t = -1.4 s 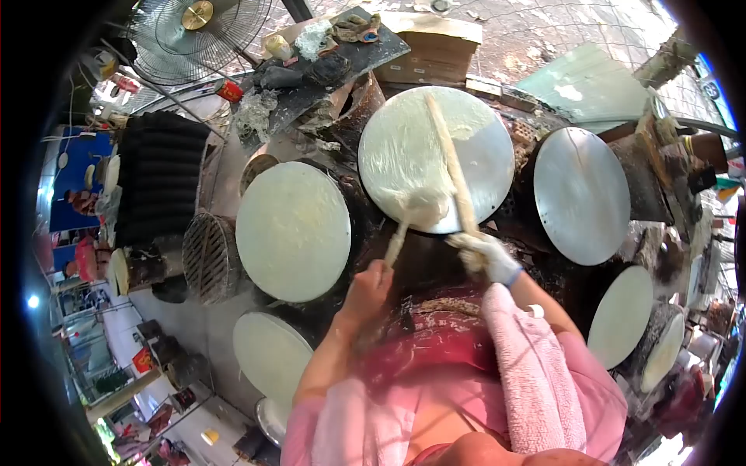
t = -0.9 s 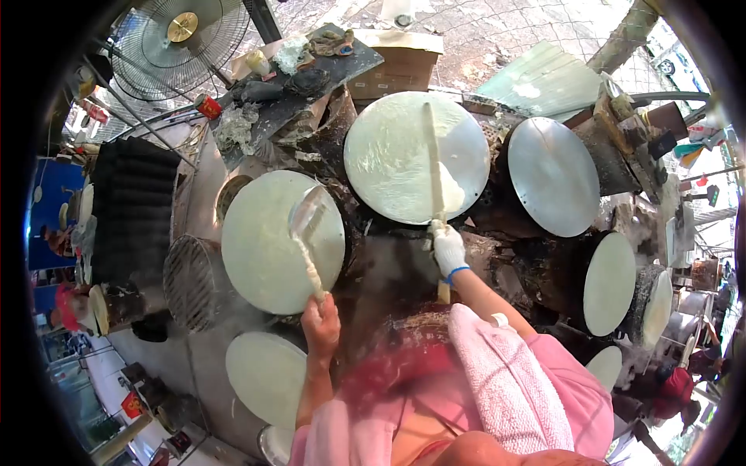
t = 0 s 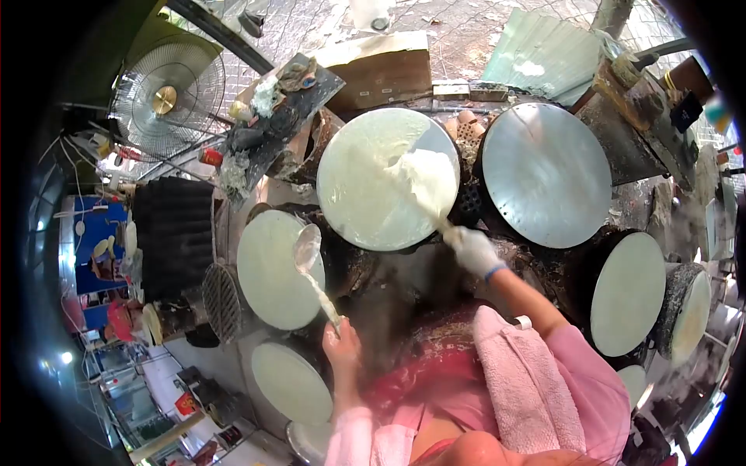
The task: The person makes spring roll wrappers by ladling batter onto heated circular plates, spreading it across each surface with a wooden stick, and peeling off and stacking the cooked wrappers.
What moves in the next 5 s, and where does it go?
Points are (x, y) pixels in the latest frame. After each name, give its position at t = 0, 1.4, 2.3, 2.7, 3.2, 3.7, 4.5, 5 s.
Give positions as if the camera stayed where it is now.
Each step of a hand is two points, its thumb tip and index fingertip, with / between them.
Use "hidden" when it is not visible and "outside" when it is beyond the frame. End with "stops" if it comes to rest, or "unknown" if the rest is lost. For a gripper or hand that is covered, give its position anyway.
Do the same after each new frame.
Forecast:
metal ladle: (318, 288) (345, 186) (336, 207) (479, 139) (580, 159) (492, 144) (481, 165) (463, 194)
flat wooden spreading stick: (420, 200) (438, 182) (411, 210) (552, 198) (611, 201) (584, 183) (570, 176) (579, 165)
left hand: (342, 317)/(346, 320) (353, 204)/(353, 213) (326, 210)/(328, 214) (463, 160)/(473, 180) (586, 179)/(573, 178) (489, 180)/(482, 189) (486, 203)/(483, 210) (472, 235)/(470, 243)
right hand: (448, 234)/(450, 232) (471, 227)/(469, 216) (430, 255)/(431, 244) (545, 273)/(550, 258) (604, 253)/(613, 245) (579, 227)/(577, 222) (588, 216)/(584, 211) (610, 203)/(605, 195)

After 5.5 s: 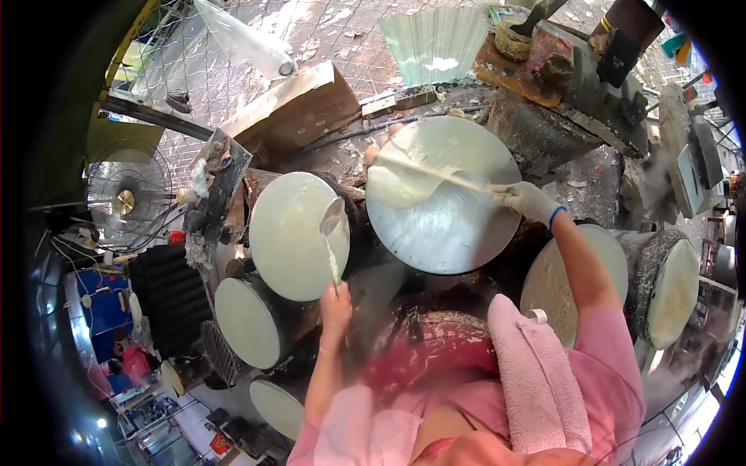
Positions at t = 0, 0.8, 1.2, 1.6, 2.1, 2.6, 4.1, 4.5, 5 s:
metal ladle: (332, 256) (389, 278) (289, 263) (287, 279) (308, 293) (332, 307) (374, 284) (381, 260) (412, 239)
flat wooden spreading stick: (449, 178) (464, 253) (368, 217) (417, 253) (429, 261) (493, 228) (497, 246) (501, 243) (446, 267)
left hand: (344, 283)/(343, 292) (377, 318)/(370, 315) (299, 297)/(302, 301) (295, 310)/(296, 313) (320, 323)/(319, 327) (348, 337)/(350, 339) (384, 321)/(384, 327) (389, 285)/(389, 291) (416, 250)/(413, 259)
right hand: (498, 200)/(493, 189) (514, 289)/(507, 269) (370, 258)/(373, 267) (406, 280)/(410, 287) (446, 301)/(455, 305) (511, 271)/(513, 278) (512, 288)/(512, 275) (514, 288)/(516, 273) (447, 315)/(449, 303)

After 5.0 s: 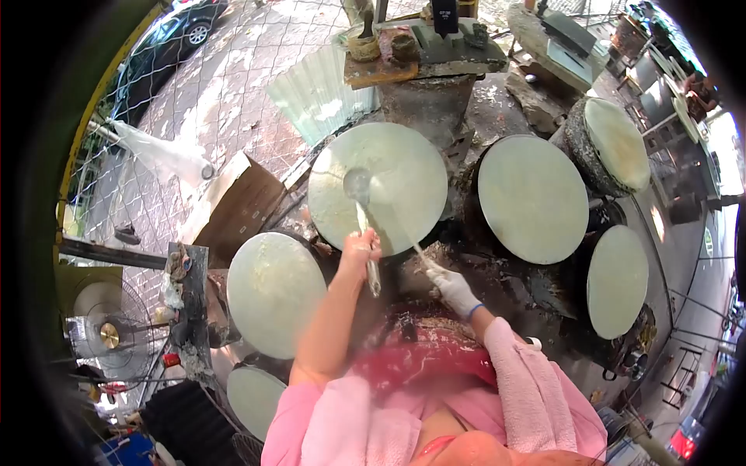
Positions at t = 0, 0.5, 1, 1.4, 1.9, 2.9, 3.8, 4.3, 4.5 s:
metal ladle: (362, 219) (333, 241) (370, 260) (374, 363) outside outside outside outside outside
flat wooden spreading stick: (407, 234) (384, 222) (499, 258) (453, 259) (343, 411) outside outside outside outside
round cooked spring roll wrapper: (348, 464) (348, 464) (348, 464) (348, 464) (348, 464) (348, 464) outside outside outside
left hand: (371, 228)/(373, 235) (318, 258)/(318, 263) (344, 285)/(365, 285) (378, 388)/(399, 387) outside outside outside outside outside
right hand: (434, 273)/(431, 265) (421, 272)/(418, 263) (509, 326)/(513, 312) (504, 305)/(501, 286) (401, 404)/(384, 390) outside/(314, 461) outside outside outside

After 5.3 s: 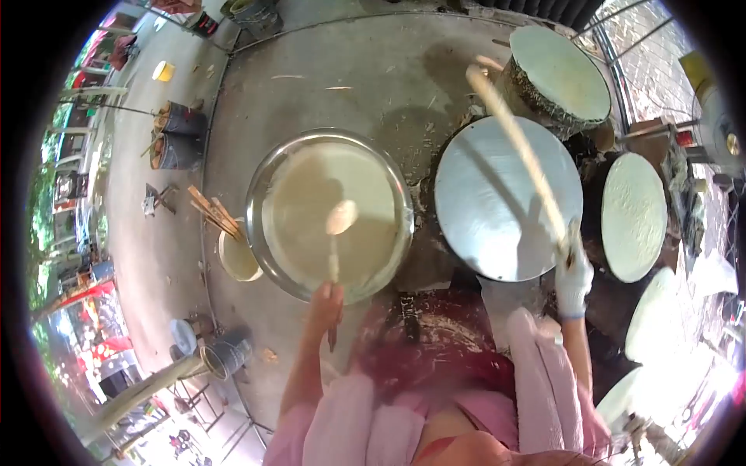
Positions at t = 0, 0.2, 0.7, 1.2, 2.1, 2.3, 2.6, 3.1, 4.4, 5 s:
metal ladle: (335, 259) (351, 234) (361, 285) (307, 395) (494, 284) (568, 236) (551, 199) (479, 199) (397, 271) (410, 284)
flat wooden spreading stick: (527, 157) (472, 252) (407, 321) (382, 367) (548, 309) (586, 263) (582, 236) (561, 224) (546, 195) (531, 201)
left hand: (336, 287)/(336, 290) (341, 249)/(337, 252) (359, 289)/(362, 304) (294, 396)/(311, 406) (484, 286)/(484, 299) (566, 246)/(560, 257) (553, 226)/(542, 225) (474, 240)/(470, 235) (419, 302)/(416, 309) (436, 314)/(432, 315)
right hand: (561, 250)/(576, 224) (489, 333)/(508, 312) (420, 381)/(434, 365) (419, 426)/(425, 411) (518, 370)/(531, 355) (561, 333)/(574, 317) (569, 295)/(579, 281) (557, 279)/(554, 270) (578, 244)/(574, 233) (576, 238)/(567, 230)

